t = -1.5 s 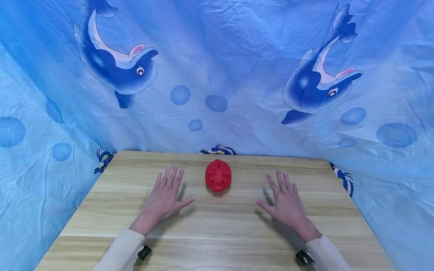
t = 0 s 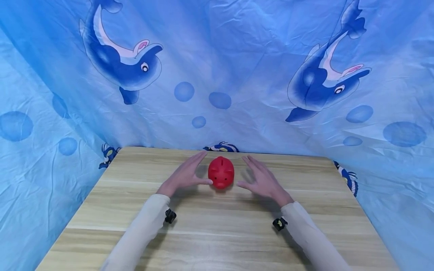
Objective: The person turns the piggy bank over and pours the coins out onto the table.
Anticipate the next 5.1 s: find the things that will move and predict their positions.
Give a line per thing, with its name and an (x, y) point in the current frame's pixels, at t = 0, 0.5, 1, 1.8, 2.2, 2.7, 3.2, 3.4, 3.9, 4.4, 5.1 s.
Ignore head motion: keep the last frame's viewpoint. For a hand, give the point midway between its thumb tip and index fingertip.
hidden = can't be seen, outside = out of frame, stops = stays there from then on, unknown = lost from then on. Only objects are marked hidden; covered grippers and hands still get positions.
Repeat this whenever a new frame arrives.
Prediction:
left hand: (206, 168) (211, 169) (212, 173) (213, 173) (214, 174) (214, 171) (216, 166) stops
right hand: (237, 171) (229, 170) (224, 173) (224, 174) (225, 174) (226, 172) (227, 167) (227, 166) (230, 164) stops

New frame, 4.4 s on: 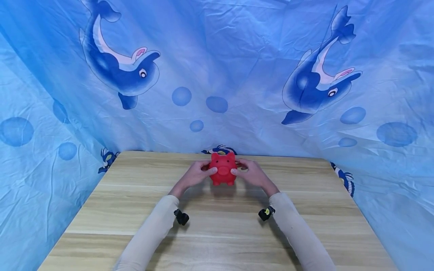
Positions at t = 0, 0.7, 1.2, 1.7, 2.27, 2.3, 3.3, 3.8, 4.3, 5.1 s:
right hand: (228, 167) (228, 166) (229, 166) (228, 167) (226, 175) (226, 175) (225, 176) (226, 175) stops

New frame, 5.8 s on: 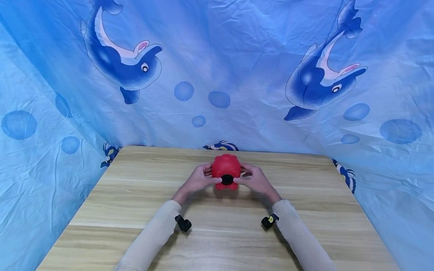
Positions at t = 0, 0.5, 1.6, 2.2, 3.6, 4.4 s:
right hand: (231, 173) (231, 171) (224, 179) stops

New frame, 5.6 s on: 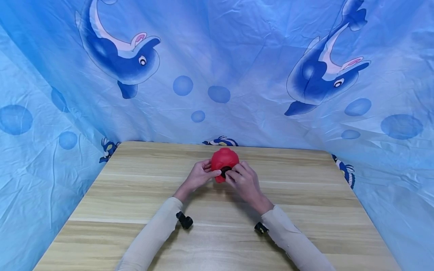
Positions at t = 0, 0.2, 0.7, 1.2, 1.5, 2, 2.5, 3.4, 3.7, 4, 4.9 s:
round black stopper: (226, 172) (226, 172) (234, 168) (244, 163) (251, 161) (263, 160) (273, 161) (284, 169) (286, 171) (286, 173) hidden
right hand: (223, 175) (224, 174) (231, 170) (242, 164) (249, 162) (260, 162) (271, 162) (283, 170) (285, 173) (285, 175) (281, 171)

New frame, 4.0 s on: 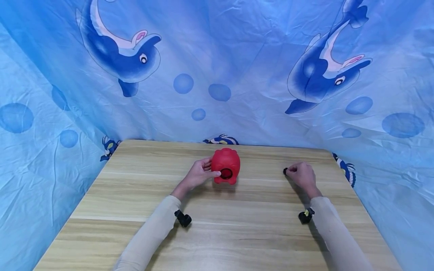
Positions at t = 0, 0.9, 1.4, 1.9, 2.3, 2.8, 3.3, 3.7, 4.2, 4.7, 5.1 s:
right hand: (286, 173) (281, 170) (268, 168) (252, 164) (242, 162) (237, 164) stops

